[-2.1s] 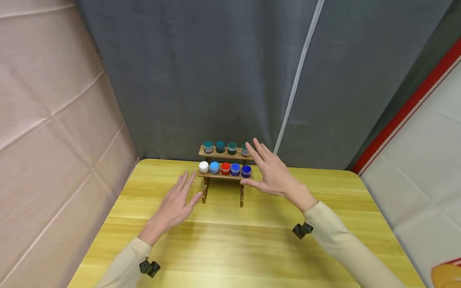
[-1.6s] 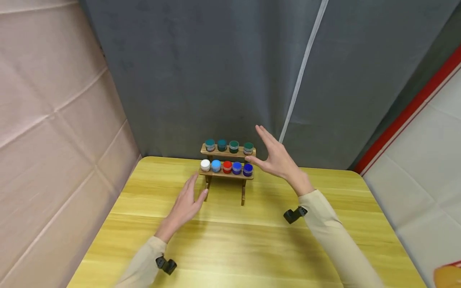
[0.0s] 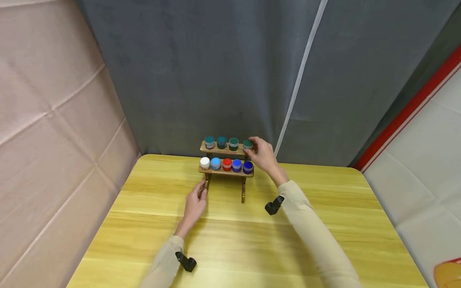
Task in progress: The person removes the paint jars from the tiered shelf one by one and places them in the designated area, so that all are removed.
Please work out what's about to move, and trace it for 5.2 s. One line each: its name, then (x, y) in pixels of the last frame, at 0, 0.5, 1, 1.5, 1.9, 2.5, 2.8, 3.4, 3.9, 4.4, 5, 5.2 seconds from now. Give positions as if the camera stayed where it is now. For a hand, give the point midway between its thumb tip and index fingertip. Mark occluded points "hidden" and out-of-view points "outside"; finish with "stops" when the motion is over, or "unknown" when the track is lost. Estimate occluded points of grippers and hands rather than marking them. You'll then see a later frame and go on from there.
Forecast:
green-lidded paint jar: (248, 146) (249, 146) (256, 143) (262, 146) (266, 151) (269, 165) (269, 171) (268, 177) stops
right hand: (247, 145) (248, 144) (256, 142) (262, 144) (266, 151) (269, 165) (268, 172) (268, 177) (267, 176) (268, 167) (264, 152) (262, 148)

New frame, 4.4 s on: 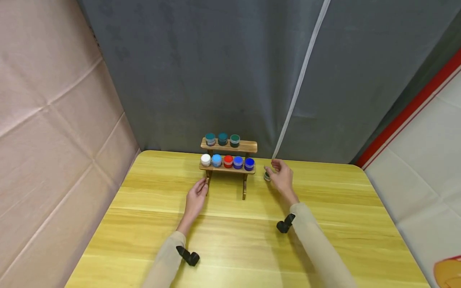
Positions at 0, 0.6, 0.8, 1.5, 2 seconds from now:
right hand: (269, 164) (266, 149) (264, 146) (251, 138) (240, 136)

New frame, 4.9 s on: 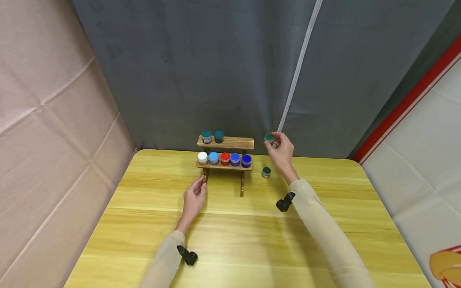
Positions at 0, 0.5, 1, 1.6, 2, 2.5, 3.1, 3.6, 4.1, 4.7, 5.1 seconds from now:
dark green paint jar: (269, 139) (272, 145) (274, 151) (277, 159) (276, 163) (277, 167) (278, 171) stops
right hand: (269, 138) (272, 144) (275, 151) (278, 159) (278, 162) (279, 167) (280, 172) (280, 170) (279, 164) (277, 157) (273, 151)

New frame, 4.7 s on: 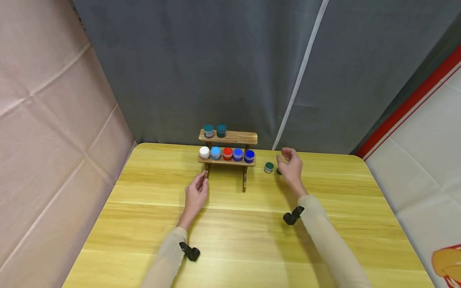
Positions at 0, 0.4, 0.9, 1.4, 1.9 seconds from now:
right hand: (281, 153) (277, 147) (268, 137) (256, 130) (241, 128)

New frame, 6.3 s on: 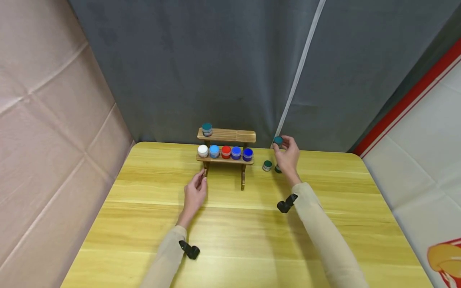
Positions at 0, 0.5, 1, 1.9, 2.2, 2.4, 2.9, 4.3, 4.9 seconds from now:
teal paint jar: (278, 142) (281, 147) (285, 151) (293, 160) (293, 163) (293, 165) stops
right hand: (279, 140) (282, 145) (286, 150) (293, 159) (294, 162) (295, 164) (295, 167) (292, 155) (283, 149)

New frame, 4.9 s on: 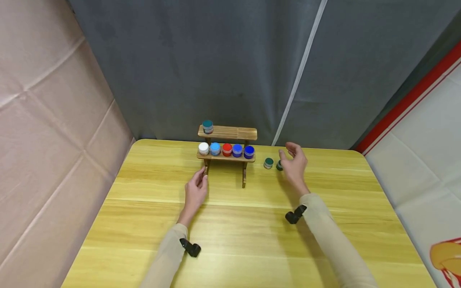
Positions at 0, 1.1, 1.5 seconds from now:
right hand: (285, 147) (255, 122) (243, 114)

